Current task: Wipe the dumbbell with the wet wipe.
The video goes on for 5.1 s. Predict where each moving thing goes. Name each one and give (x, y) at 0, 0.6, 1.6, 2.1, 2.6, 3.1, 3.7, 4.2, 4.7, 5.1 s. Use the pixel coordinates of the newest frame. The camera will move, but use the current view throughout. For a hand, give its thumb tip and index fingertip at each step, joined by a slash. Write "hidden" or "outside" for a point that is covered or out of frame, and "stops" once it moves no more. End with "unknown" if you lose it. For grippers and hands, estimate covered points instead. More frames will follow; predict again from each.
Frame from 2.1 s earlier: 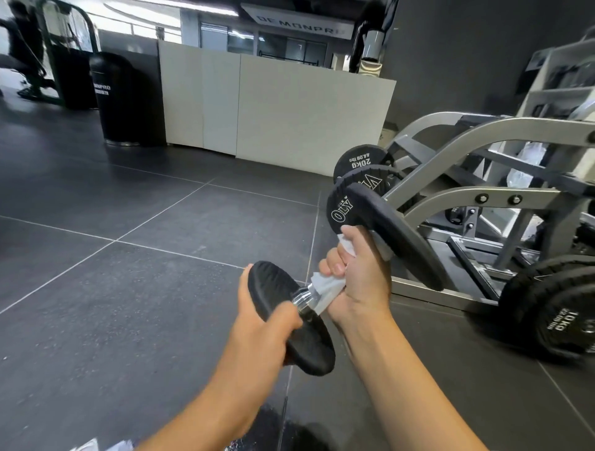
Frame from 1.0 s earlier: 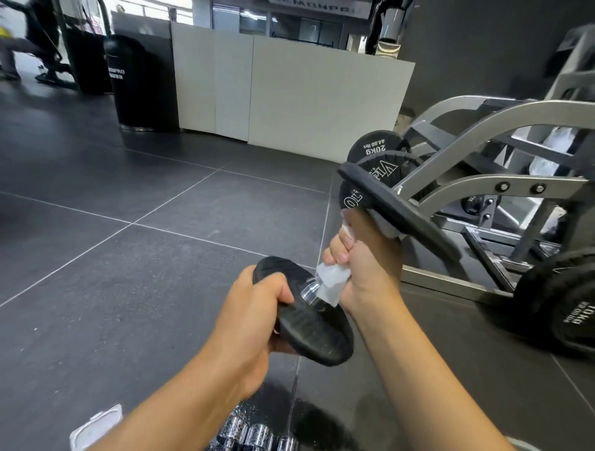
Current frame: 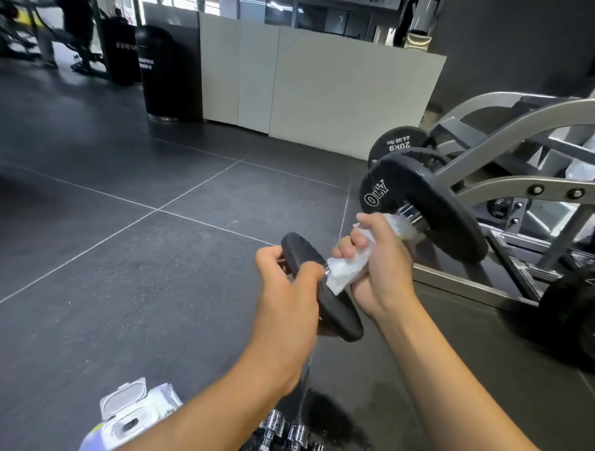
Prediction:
black plate dumbbell: (370, 249) (384, 264) (387, 266) (403, 261) (403, 262) (393, 261) (396, 262) (401, 263) (398, 262) (400, 267)
white wet wipe: (351, 263) (362, 277) (369, 284) (382, 272) (384, 279) (384, 279) (381, 276) (395, 277) (393, 276) (406, 284)
left hand: (317, 264)/(303, 250) (309, 222)/(344, 268) (314, 226)/(361, 269) (398, 359)/(371, 236) (414, 332)/(366, 212) (321, 224)/(369, 266) (384, 317)/(372, 256) (348, 262)/(335, 249) (382, 345)/(342, 228) (316, 236)/(379, 277)
right hand: (350, 218)/(366, 236) (373, 242)/(392, 266) (377, 226)/(392, 263) (394, 221)/(404, 256) (392, 226)/(405, 258) (392, 227)/(408, 261) (388, 229)/(408, 258) (401, 213)/(421, 246) (398, 223)/(417, 253) (407, 215)/(425, 253)

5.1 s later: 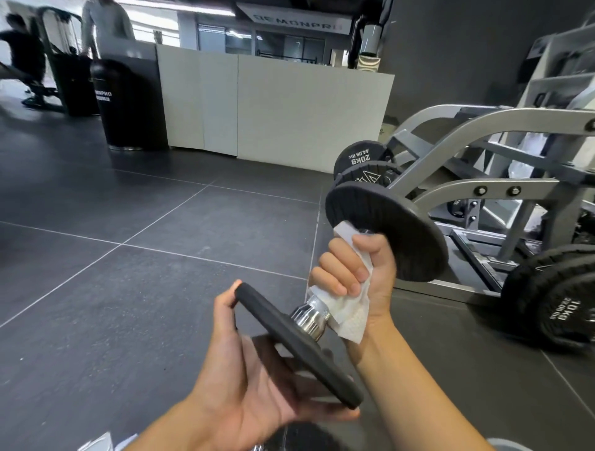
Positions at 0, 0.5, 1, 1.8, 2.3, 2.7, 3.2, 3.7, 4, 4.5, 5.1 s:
black plate dumbbell: (340, 286) (338, 281) (335, 283) (333, 281) (332, 282) (331, 279) (333, 278) (332, 282) (330, 278) (331, 286) (333, 279)
white wet wipe: (348, 302) (336, 295) (337, 302) (333, 307) (323, 295) (327, 304) (320, 300) (324, 305) (323, 305) (322, 301) (330, 304)
left hand: (257, 266)/(325, 297) (322, 380)/(310, 284) (247, 270)/(298, 290) (243, 259)/(324, 312) (326, 375)/(322, 306) (249, 264)/(289, 293) (328, 371)/(286, 273) (250, 257)/(294, 298) (240, 262)/(292, 298) (326, 368)/(288, 272) (259, 265)/(299, 289)
right hand: (343, 236)/(361, 270) (344, 242)/(360, 269) (331, 240)/(349, 274) (329, 249)/(347, 280) (325, 251)/(341, 275) (327, 249)/(342, 275) (323, 251)/(339, 269) (328, 255)/(342, 279) (325, 248)/(342, 277) (323, 260)/(341, 278) (334, 250)/(348, 279)

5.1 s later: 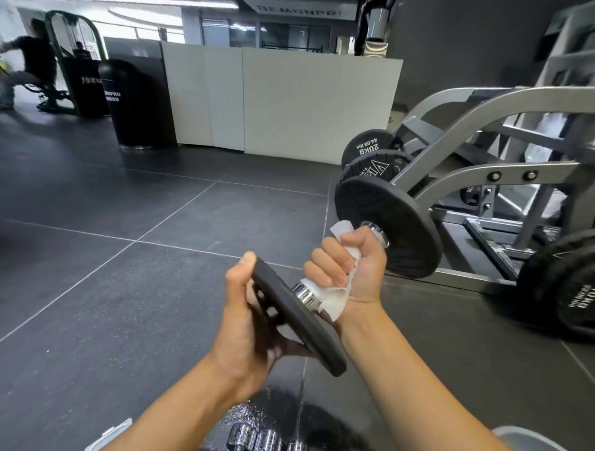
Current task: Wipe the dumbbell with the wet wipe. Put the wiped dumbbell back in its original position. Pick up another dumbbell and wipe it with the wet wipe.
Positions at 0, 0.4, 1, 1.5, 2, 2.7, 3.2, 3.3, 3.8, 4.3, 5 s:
black plate dumbbell: (339, 268) (339, 276) (293, 304) (224, 359) (194, 445) outside (191, 423) stops
white wet wipe: (336, 292) (329, 291) (302, 304) (278, 339) (280, 392) (286, 401) (288, 399) (289, 399) (298, 394) (311, 377) (319, 285)
chrome dumbbell: (240, 441) (240, 441) (240, 441) (240, 441) (240, 441) (240, 441) (240, 441) (240, 441) (228, 426) (244, 397) (299, 384)
left hand: (263, 254)/(304, 278) (325, 324)/(278, 240) (275, 344)/(280, 333) (225, 379)/(219, 374) outside outside (223, 449)/outside outside outside (228, 447)/outside (291, 354)/(318, 374)
right hand: (339, 239)/(354, 267) (333, 250)/(350, 268) (296, 277)/(282, 290) (278, 342)/(277, 327) (280, 392)/(279, 372) (289, 398)/(283, 388) (290, 396)/(281, 386) (292, 396)/(281, 386) (299, 392)/(291, 385) (311, 371)/(307, 367) (339, 259)/(289, 269)

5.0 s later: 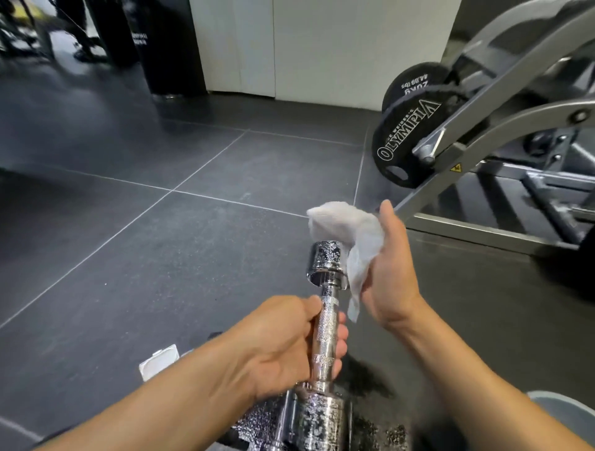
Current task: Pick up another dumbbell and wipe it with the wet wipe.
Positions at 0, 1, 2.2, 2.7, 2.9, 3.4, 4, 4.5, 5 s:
white wet wipe: (351, 234) (327, 263) (304, 274) (322, 259) (320, 266) (314, 287) (313, 276) (314, 292) (341, 265)
chrome dumbbell: (325, 335) (319, 329) (294, 309) (317, 286) (320, 291) (315, 274) (288, 273) (254, 264) (232, 248)
left hand: (317, 303)/(346, 324) (329, 289)/(348, 307) (305, 286)/(321, 282) (298, 238)/(315, 265) (348, 230)/(352, 253) (347, 241)/(342, 236) (338, 240)/(337, 228) (300, 197)/(289, 210) (247, 180)/(240, 197)
right hand: (376, 205)/(319, 216) (327, 238)/(336, 251) (280, 259)/(288, 268) (304, 243)/(306, 247) unknown

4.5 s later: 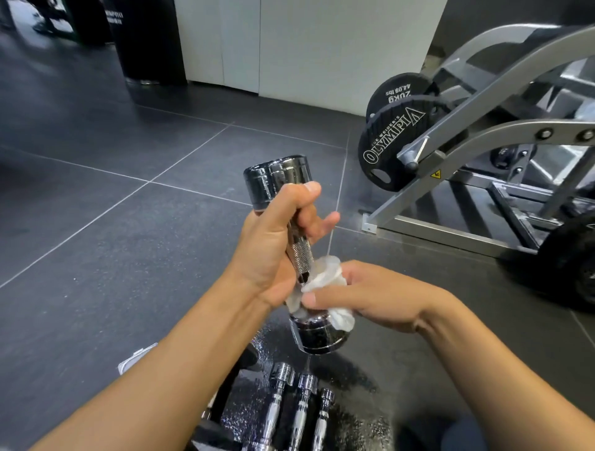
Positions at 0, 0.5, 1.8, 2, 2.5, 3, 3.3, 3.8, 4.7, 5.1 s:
white wet wipe: (325, 286) (352, 260) (324, 267) (291, 306) (308, 326) (298, 274) (312, 316) (334, 265) (287, 258) (297, 269)
chrome dumbbell: (298, 253) (268, 237) (260, 240) (257, 238) (262, 239) (258, 234) (257, 235) (255, 236) (248, 233) (234, 231)
left hand: (323, 190)/(310, 203) (263, 172)/(255, 188) (256, 179)/(238, 196) (251, 179)/(233, 198) (250, 177)/(239, 197) (236, 178)/(231, 201) (231, 178)/(226, 201) (225, 179)/(224, 204) (222, 180)/(220, 207) (203, 178)/(203, 205)
right hand: (304, 302)/(298, 308) (351, 260)/(332, 263) (325, 267)/(294, 262) (310, 289)/(282, 258) (296, 255)/(292, 269) (283, 289)/(288, 259) (309, 235)/(298, 274) (355, 241)/(326, 241) (302, 278)/(288, 243) (313, 275)/(318, 255)

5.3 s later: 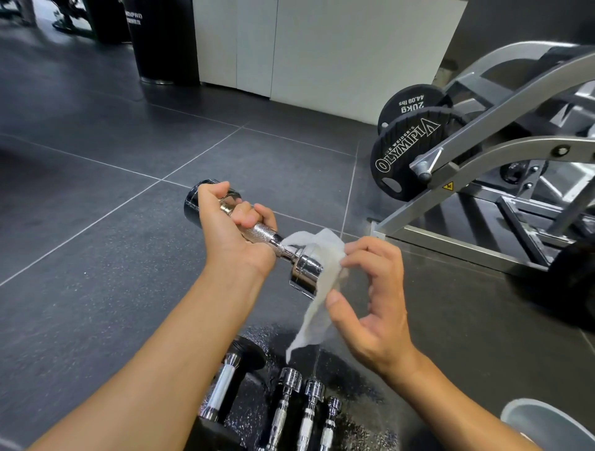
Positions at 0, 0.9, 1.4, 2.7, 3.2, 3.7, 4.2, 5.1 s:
white wet wipe: (322, 277) (332, 266) (329, 277) (331, 294) (331, 287) (332, 278) (334, 307) (327, 294)
chrome dumbbell: (260, 234) (278, 236) (276, 238) (276, 236) (275, 239) (281, 241) (281, 241) (270, 240)
left hand: (233, 181)/(232, 208) (252, 184)/(254, 207) (254, 183)/(254, 205) (249, 182)/(251, 202) (257, 184)/(253, 205) (259, 188)/(256, 210) (261, 185)/(259, 205) (257, 186)/(250, 206)
right hand: (334, 288)/(343, 261) (339, 241)/(327, 251) (334, 244)/(320, 258) (323, 246)/(313, 251) (304, 278)/(307, 258) (322, 262)/(316, 255) (338, 240)/(324, 266) (304, 277)/(299, 264)

